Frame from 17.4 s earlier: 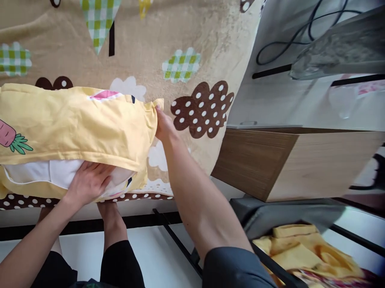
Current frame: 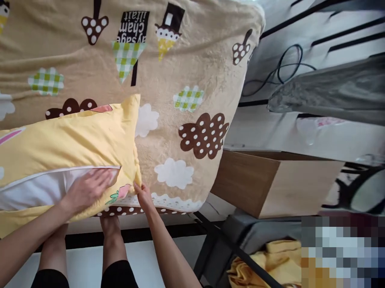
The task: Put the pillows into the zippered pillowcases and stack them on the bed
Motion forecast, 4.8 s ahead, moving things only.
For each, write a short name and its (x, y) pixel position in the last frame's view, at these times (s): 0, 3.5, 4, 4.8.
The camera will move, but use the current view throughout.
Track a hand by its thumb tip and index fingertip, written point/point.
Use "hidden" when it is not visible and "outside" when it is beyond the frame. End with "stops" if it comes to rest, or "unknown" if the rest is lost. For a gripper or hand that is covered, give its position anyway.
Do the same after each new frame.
pillow in yellow zippered pillowcase: (63, 164) (70, 169) (73, 165) (80, 157)
right hand: (140, 180)/(138, 179) (138, 128)/(143, 129) unknown

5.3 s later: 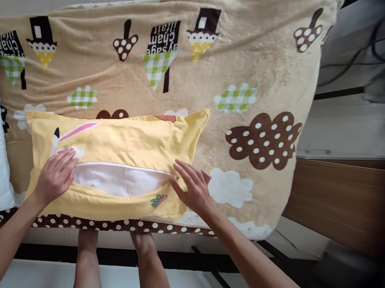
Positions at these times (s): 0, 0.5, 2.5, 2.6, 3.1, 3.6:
left hand: (75, 171)/(83, 159) (64, 195)/(64, 200) (29, 137)/(24, 141) (12, 135)/(10, 136) unknown
right hand: (173, 178)/(173, 165) (152, 201)/(153, 205) (184, 148)/(187, 147) (226, 146)/(224, 144) unknown

